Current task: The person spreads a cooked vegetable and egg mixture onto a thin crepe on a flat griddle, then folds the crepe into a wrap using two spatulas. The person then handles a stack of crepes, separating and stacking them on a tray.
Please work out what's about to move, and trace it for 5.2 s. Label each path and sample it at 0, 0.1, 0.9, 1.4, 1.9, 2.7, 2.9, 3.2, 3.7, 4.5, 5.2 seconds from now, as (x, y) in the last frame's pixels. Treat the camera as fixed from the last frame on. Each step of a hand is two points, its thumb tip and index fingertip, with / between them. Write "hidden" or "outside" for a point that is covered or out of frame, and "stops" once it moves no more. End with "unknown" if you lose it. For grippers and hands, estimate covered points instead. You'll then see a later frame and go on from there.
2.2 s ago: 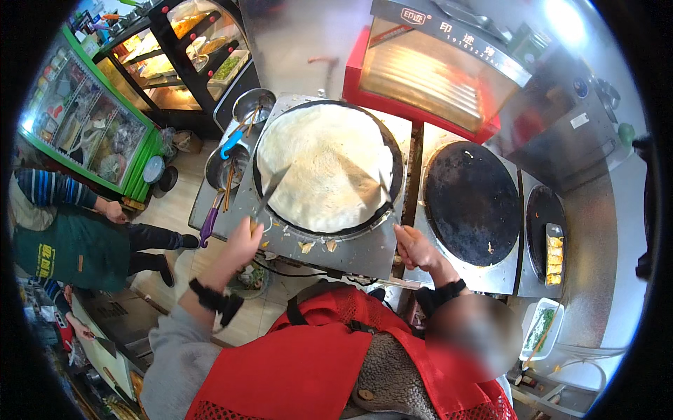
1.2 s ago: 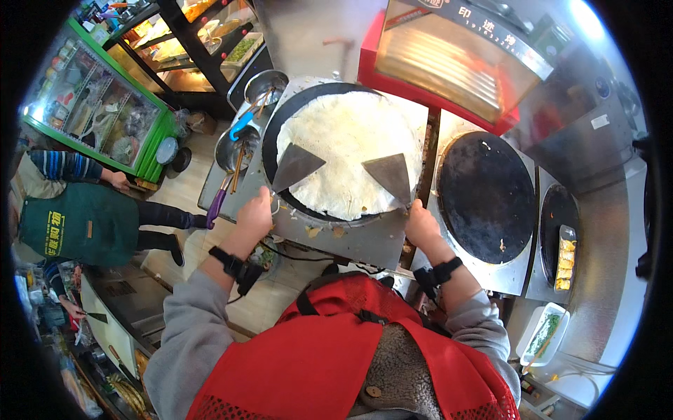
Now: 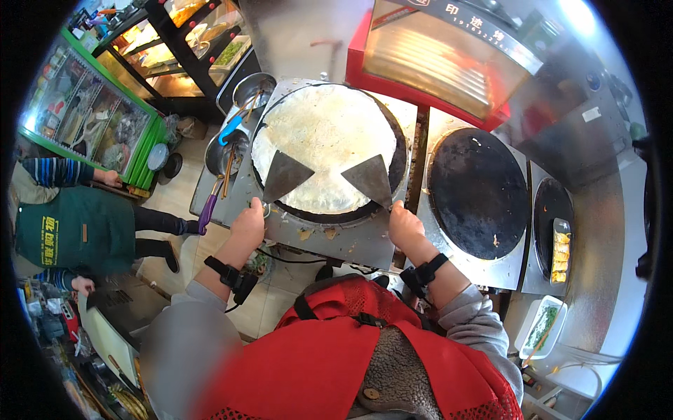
metal spatula with wooden handle: (282, 178) (275, 175) (290, 187) (284, 181) (256, 174) (273, 180) (273, 182) (273, 182) hidden hidden hidden
metal spatula with wooden handle: (372, 182) (378, 175) (380, 181) (390, 172) (400, 221) (382, 188) (389, 192) stops
large thin crepe: (324, 149) (323, 149) (334, 153) (335, 151) (334, 149) (363, 145) stops
left hand: (261, 219)/(256, 211) (264, 221)/(258, 217) (261, 225)/(260, 216) (271, 228)/(266, 228) (260, 182)/(253, 181) (254, 218)/(246, 206) (245, 211)/(233, 190) (236, 215)/(235, 191) (444, 197)/(441, 190) (494, 217)/(488, 220) (454, 312)/(467, 304)
right hand: (388, 221)/(398, 214) (389, 210)/(399, 211) (401, 219)/(403, 214) (399, 208)/(404, 213) (398, 222)/(407, 229) (398, 224)/(409, 217) (398, 225)/(412, 212) (435, 246)/(455, 239) (561, 326)/(569, 331) unknown

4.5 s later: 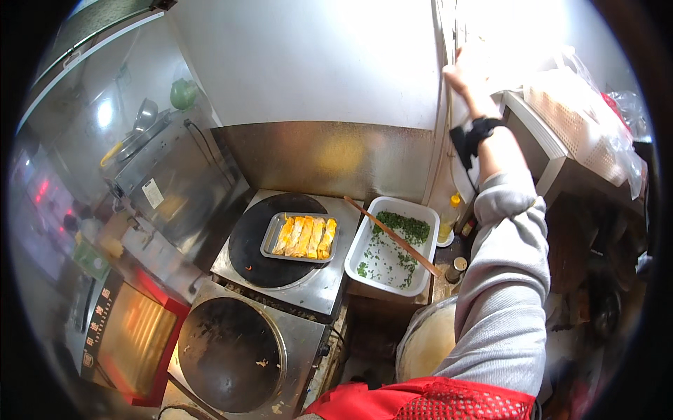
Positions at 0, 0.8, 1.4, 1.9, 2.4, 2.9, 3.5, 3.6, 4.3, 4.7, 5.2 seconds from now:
round metal tray of browned crepes: (431, 341) (431, 341) (431, 341) (431, 341) (431, 341) (431, 341) (464, 360) stops
stack of pale crepes on plastic wrap: (528, 286) (528, 286) (528, 286) (528, 286) (528, 286) (528, 286) (528, 286) (528, 286) (528, 292) (541, 320) (545, 338)
left hand: (210, 412)/(214, 415) outside outside (495, 413)/(498, 408) (499, 403)/(502, 398) (497, 409)/(497, 407) (420, 416)/(426, 405) (417, 415)/(422, 404) outside (519, 391)/(516, 388) (520, 397)/(521, 388)
right hand: (447, 71)/(456, 61) outside outside outside outside (573, 355)/(568, 357) (582, 320)/(583, 317) (563, 330)/(565, 322) (528, 339)/(528, 338) (533, 384)/(532, 382) (528, 404)/(527, 393)

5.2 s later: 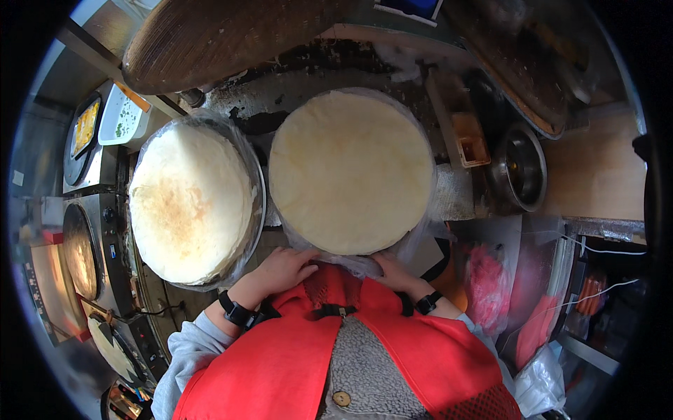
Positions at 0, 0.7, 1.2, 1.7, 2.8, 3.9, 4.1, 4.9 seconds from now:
thin pale crepe with torn edge: hidden (350, 171) (344, 136) (341, 174) (343, 154) (389, 160) (442, 163) (364, 166)
left hand: (313, 269)/(318, 252) (298, 272)/(300, 249) (298, 277)/(304, 253) (294, 237)/(304, 230) (292, 203)/(291, 197) (337, 194)/(322, 161) (356, 208)/(348, 171) (283, 191)/(306, 178)
right hand: (371, 277)/(368, 258) (397, 236)/(387, 218) (423, 198)/(420, 187) (368, 243)/(369, 236) (359, 184)/(361, 177) (432, 146)/(426, 139) (488, 167)/(478, 147) (347, 212)/(343, 199)

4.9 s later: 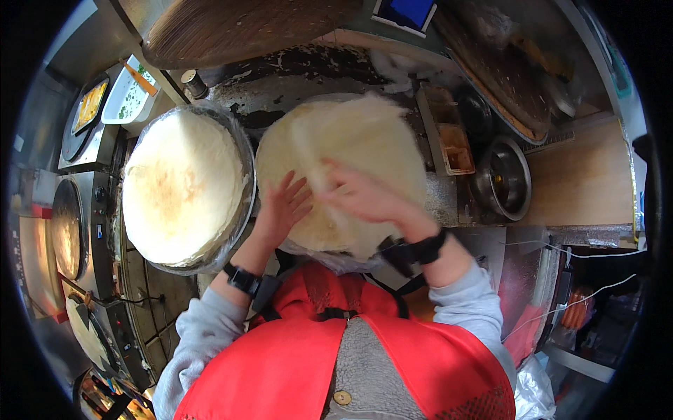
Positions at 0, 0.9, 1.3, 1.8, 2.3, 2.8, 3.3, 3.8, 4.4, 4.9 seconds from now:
thin pale crepe with torn edge: (352, 163) (341, 180) (336, 181) (342, 178) (332, 178) (325, 179) (324, 180) (333, 182) (336, 182) (330, 184)
left hand: (274, 181)/(297, 174) (268, 204)/(275, 198) (267, 194)/(272, 189) (277, 168)/(265, 158) (269, 183)/(272, 182) (272, 206)/(272, 199) (288, 211)/(284, 196) (289, 210)/(287, 208) (287, 203)/(287, 198) (270, 205)/(270, 189)
right hand: (333, 199)/(331, 189) (421, 184)/(423, 181) (410, 178)/(410, 174) (414, 170)/(415, 161) (394, 141)/(396, 130) (277, 202)/(275, 198) (288, 209)/(289, 202) (297, 204)/(296, 200) (320, 175)/(318, 176) (382, 144)/(390, 129)

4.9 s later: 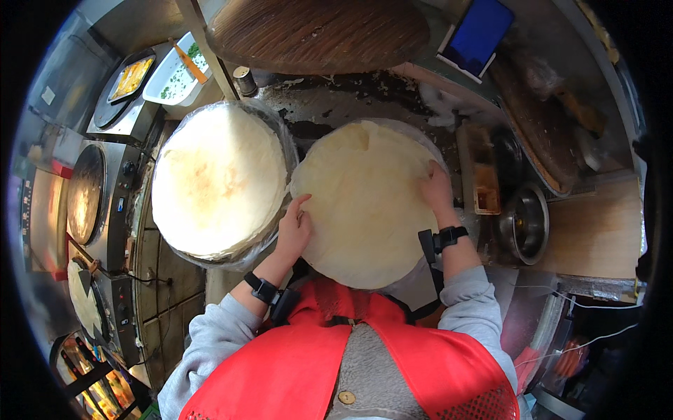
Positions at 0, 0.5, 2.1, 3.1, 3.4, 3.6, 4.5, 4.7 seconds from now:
thin pale crepe with torn edge: (366, 205) (381, 209) (354, 206) (351, 206) (357, 207) (357, 208) (351, 206) (360, 199)
left hand: (306, 215)/(309, 199) (333, 206)/(315, 167) (300, 232)/(303, 206) (297, 232)/(300, 207) (299, 233)/(302, 208) (301, 234)/(303, 208) (304, 233)/(300, 201) (298, 232)/(296, 198)
right hand: (420, 175)/(429, 161) (470, 190)/(468, 181) (424, 190)/(425, 186) (419, 186)/(423, 183) (425, 184)/(429, 186) (425, 187)/(428, 190) (422, 193)/(424, 190) (440, 195)/(440, 191)

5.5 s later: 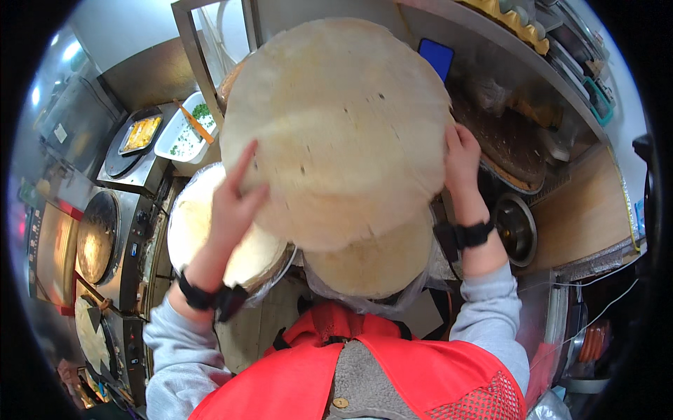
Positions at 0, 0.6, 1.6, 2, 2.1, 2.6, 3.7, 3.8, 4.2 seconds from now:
thin pale crepe with torn edge: (336, 131) (306, 90) (305, 116) stops
thin pale crepe: (368, 250) (368, 250) (368, 250) (368, 250) (368, 250) (368, 250) (362, 232) (363, 231) (369, 229)
left hand: (261, 189)/(252, 144) (252, 97)/(242, 84) (330, 293)/(337, 268) (331, 294)/(340, 268) (332, 295)/(340, 268) (333, 294)/(341, 269) (325, 279)/(327, 267) (331, 279)/(333, 264) (329, 258)/(324, 244)
right hand: (448, 126)/(441, 127) (369, 87)/(385, 75) (389, 297)/(389, 280) (394, 291)/(394, 279) (394, 289)/(395, 277) (374, 292)/(378, 280) (336, 282)/(341, 270) (339, 274)/(344, 266) (379, 253)/(376, 250)

